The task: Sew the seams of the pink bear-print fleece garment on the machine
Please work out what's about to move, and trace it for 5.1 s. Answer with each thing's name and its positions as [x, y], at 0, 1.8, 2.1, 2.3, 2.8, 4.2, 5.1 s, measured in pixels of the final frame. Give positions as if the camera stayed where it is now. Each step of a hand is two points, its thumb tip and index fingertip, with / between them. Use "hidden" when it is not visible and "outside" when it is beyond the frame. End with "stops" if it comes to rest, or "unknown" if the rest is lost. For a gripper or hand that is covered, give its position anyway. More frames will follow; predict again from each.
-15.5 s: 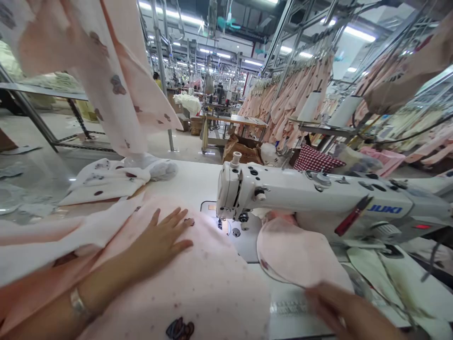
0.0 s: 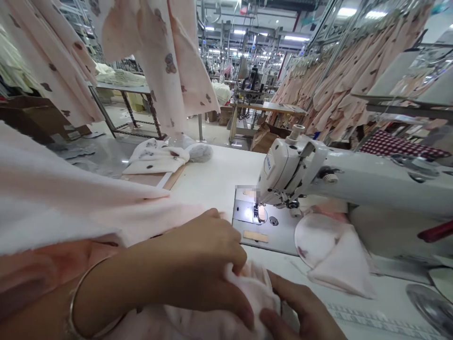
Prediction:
pink bear-print fleece garment: [134, 236] [151, 262] [173, 256] [182, 259] [189, 257] [176, 231] [178, 227]
left hand: [245, 308]/[231, 279] [236, 206]/[239, 215] [241, 211]/[246, 216] [245, 210]/[248, 216] [241, 213]/[246, 218] [260, 252]/[259, 225] [248, 206]/[250, 207]

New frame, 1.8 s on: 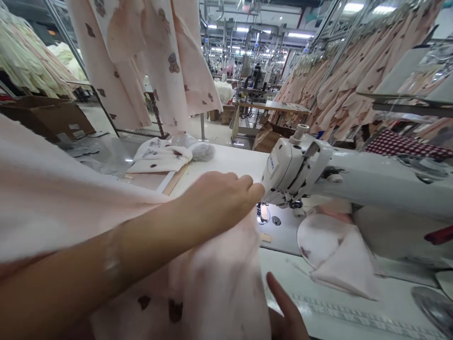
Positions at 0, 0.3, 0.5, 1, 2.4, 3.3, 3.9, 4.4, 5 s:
pink bear-print fleece garment: [156, 260] [176, 255] [185, 258] [192, 255] [179, 230] [181, 226] [181, 221] [185, 225] [189, 222]
left hand: [239, 206]/[242, 215] [243, 211]/[248, 216] [248, 210]/[250, 216] [244, 212]/[248, 218] [262, 252]/[261, 225] [250, 206]/[252, 207] [259, 230]/[265, 217] [253, 248]/[252, 248] [259, 239]/[260, 235]

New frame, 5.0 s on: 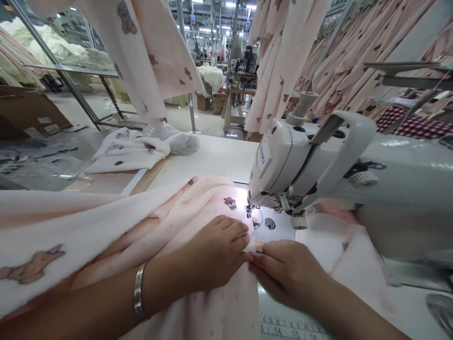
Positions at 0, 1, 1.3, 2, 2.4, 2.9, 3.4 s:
pink bear-print fleece garment: [156, 236] [150, 230] [153, 199] [146, 215] stops
left hand: [248, 253]/[250, 245] [239, 214]/[243, 203] [242, 180]/[248, 175] [242, 245]/[234, 247] [228, 243]/[230, 249] [225, 251]/[227, 255] [238, 235]/[244, 221]
right hand: [256, 263]/[255, 263] [256, 247]/[263, 257] [281, 215]/[271, 217] [240, 274]/[244, 256] [245, 252]/[245, 252] [246, 261]/[245, 261] [250, 246]/[246, 248]

